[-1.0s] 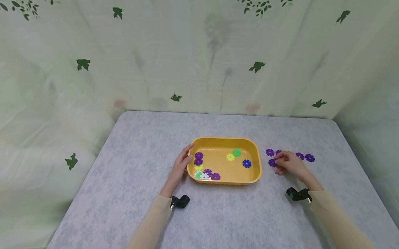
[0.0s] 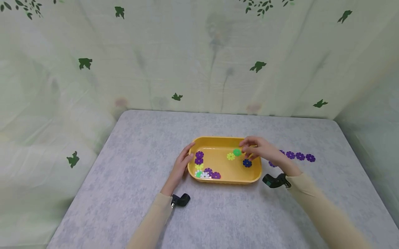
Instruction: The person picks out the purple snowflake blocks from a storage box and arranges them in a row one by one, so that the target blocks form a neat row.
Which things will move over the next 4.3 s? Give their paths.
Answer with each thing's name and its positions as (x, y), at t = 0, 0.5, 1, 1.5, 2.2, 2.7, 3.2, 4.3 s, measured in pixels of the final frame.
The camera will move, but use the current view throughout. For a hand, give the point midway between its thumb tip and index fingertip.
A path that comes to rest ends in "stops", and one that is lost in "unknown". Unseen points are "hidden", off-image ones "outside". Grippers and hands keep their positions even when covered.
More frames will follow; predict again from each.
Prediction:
purple snowflake block: (216, 175) (216, 175) (216, 175) (216, 176) (220, 171) (221, 168) (224, 163) (274, 154)
right hand: (235, 148) (213, 160) (209, 170) (209, 172) (212, 168) (215, 168) (216, 160) (270, 151)

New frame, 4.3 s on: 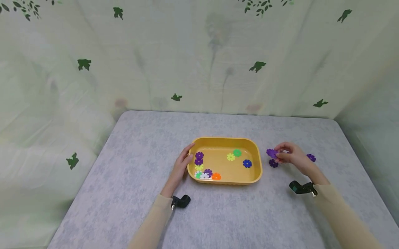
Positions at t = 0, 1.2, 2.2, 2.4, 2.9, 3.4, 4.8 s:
purple snowflake block: (274, 154) (282, 164) stops
purple snowflake block: (208, 172) (208, 172) (208, 172) (208, 172) (208, 172) (208, 170) (215, 159)
right hand: (269, 151) (278, 157) (223, 151) (213, 155) (204, 165) (202, 166) (209, 156)

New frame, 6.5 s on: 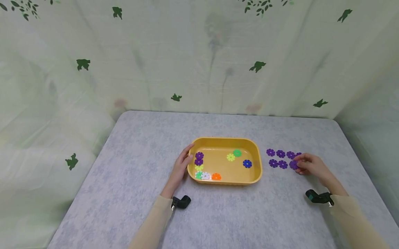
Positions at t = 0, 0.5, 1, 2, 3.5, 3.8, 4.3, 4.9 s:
purple snowflake block: (199, 155) (199, 155) (199, 155) (199, 155) (204, 157) (210, 153) (230, 148) (269, 147)
right hand: (289, 161) (289, 158) (265, 144) (203, 152) (199, 154) (205, 151) (223, 145) (262, 142)

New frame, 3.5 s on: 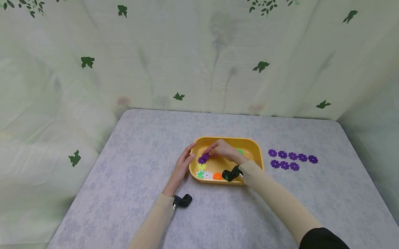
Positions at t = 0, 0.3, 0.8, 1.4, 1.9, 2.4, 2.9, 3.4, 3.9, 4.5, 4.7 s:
purple snowflake block: (206, 156) (212, 153) (232, 148) (271, 147) (300, 158) (305, 166) stops
right hand: (201, 153) (207, 151) (225, 145) (265, 142) (293, 154) (300, 162) (296, 157) (261, 145) (222, 147) (201, 155) (198, 156)

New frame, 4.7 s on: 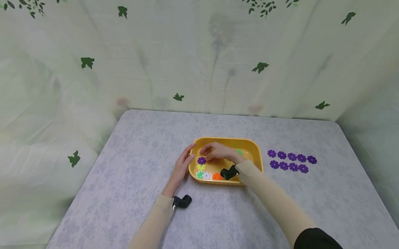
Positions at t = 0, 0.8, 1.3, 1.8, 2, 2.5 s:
purple snowflake block: (202, 160) (204, 161) (215, 157) (250, 149) (270, 152) (312, 164)
right hand: (197, 156) (197, 160) (209, 153) (244, 145) (265, 148) (306, 161)

